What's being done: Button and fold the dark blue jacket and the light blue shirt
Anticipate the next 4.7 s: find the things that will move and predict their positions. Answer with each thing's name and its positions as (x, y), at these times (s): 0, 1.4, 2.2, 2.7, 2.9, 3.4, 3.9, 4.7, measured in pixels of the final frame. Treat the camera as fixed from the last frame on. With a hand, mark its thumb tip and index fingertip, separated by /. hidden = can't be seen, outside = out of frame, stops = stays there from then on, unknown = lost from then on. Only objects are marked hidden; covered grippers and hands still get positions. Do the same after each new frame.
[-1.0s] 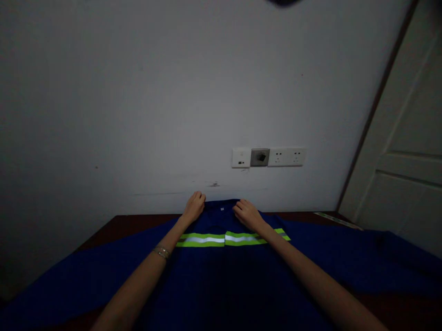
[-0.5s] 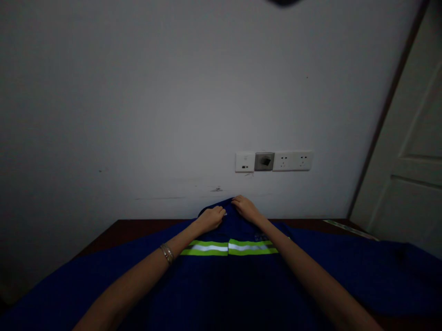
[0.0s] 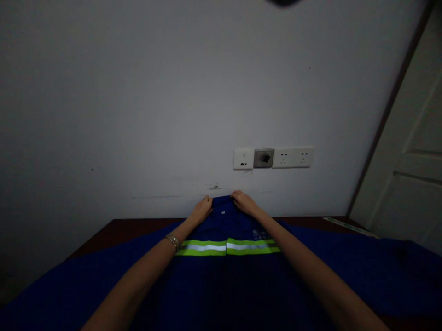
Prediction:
dark blue jacket with reflective stripe: (227, 282) (225, 292) (225, 284) (226, 284) (226, 284) (225, 284) (226, 283) (229, 281)
left hand: (211, 209)/(212, 204) (208, 210)/(208, 212) (216, 214)/(216, 206) (212, 207)/(211, 211) (213, 204)/(210, 207) (214, 199)/(211, 202) (213, 198)/(218, 200) (207, 199)/(211, 201)
right hand: (235, 200)/(231, 199) (224, 205)/(221, 206) (227, 214)/(222, 204) (223, 208)/(220, 206) (214, 217)/(214, 219) (208, 230)/(209, 225) (213, 226)/(216, 220) (257, 219)/(250, 214)

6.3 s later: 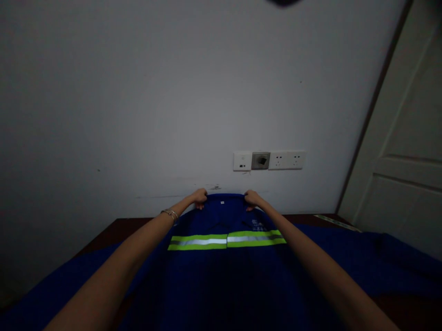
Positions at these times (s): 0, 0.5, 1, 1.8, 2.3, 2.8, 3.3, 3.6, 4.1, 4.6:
dark blue jacket with reflective stripe: (227, 274) (227, 275) (226, 276) (227, 280) (228, 287) (228, 291) (229, 281) (229, 280) (229, 279) (227, 275)
left hand: (205, 202)/(206, 205) (209, 215)/(208, 214) (216, 224)/(221, 219) (218, 252)/(223, 238) (224, 259)/(224, 242) (210, 250)/(212, 235) (185, 241)/(184, 231) stops
right hand: (247, 199)/(244, 201) (244, 207)/(242, 206) (239, 213)/(238, 212) (237, 251)/(231, 239) (226, 254)/(227, 238) (250, 242)/(246, 232) (299, 233)/(298, 229) (303, 236)/(305, 229) (287, 221)/(286, 221) (257, 214)/(256, 215)

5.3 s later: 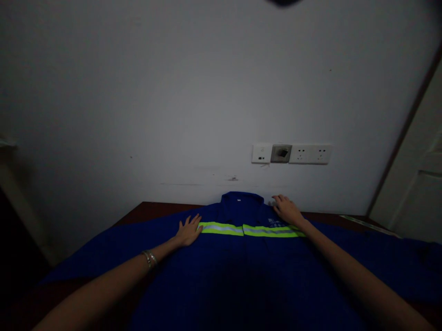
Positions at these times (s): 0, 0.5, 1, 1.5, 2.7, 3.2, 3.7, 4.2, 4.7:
dark blue jacket with reflective stripe: (242, 263) (241, 264) (243, 262) (244, 263) (239, 272) (240, 279) (239, 280) (240, 275) (240, 293)
left hand: (203, 226)/(202, 217) (210, 204)/(209, 204) (213, 202)/(211, 205) (203, 201)/(199, 207) (97, 233)/(98, 235) (51, 275)/(28, 292) (37, 288)/(26, 296) (89, 200)/(89, 206) (189, 179)/(192, 179)
right hand: (274, 206)/(272, 199) (224, 251)/(220, 238) (203, 261)/(202, 241) (204, 262)/(202, 242) (202, 264)/(201, 246) (203, 266)/(202, 248) (203, 266)/(202, 248) (201, 238)/(203, 222) (224, 183)/(224, 184)

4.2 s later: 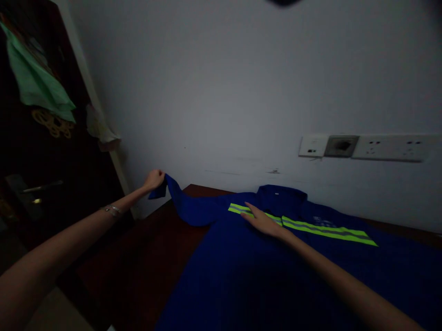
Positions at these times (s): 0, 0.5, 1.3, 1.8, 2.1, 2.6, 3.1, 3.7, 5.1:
dark blue jacket with reflective stripe: (275, 256) (278, 257) (284, 256) (283, 256) (285, 255) (279, 259) (282, 258) (274, 251) (278, 247)
left hand: (164, 174)/(164, 178) (237, 163)/(238, 164) (260, 201)/(256, 197) (262, 191)/(259, 184) (273, 183)/(272, 178) (268, 166)/(275, 175) (220, 211)/(225, 206) (212, 223)/(208, 225) unknown
right hand: (242, 213)/(243, 203) (268, 169)/(267, 171) (286, 214)/(292, 196) (279, 199)/(282, 190) (266, 193)/(272, 187) (276, 187)/(278, 191) unknown

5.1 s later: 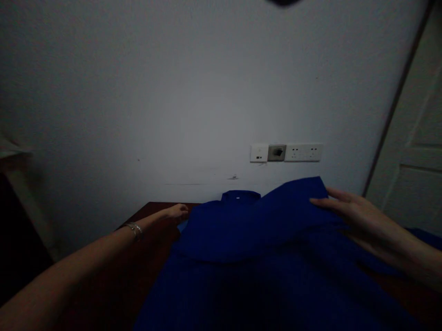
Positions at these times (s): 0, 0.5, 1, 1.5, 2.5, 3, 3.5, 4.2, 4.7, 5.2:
dark blue jacket with reflective stripe: (241, 257) (244, 258) (247, 260) (247, 260) (248, 257) (262, 257) (260, 253) (255, 250) stops

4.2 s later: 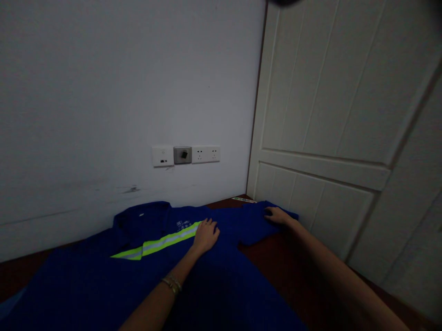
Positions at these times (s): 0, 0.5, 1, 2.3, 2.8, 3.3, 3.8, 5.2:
dark blue jacket with reflective stripe: (158, 282) (159, 283) (154, 287) outside outside (121, 330) (125, 323) outside
right hand: (266, 217)/(264, 210) (269, 208)/(264, 206) (274, 168)/(272, 169) unknown

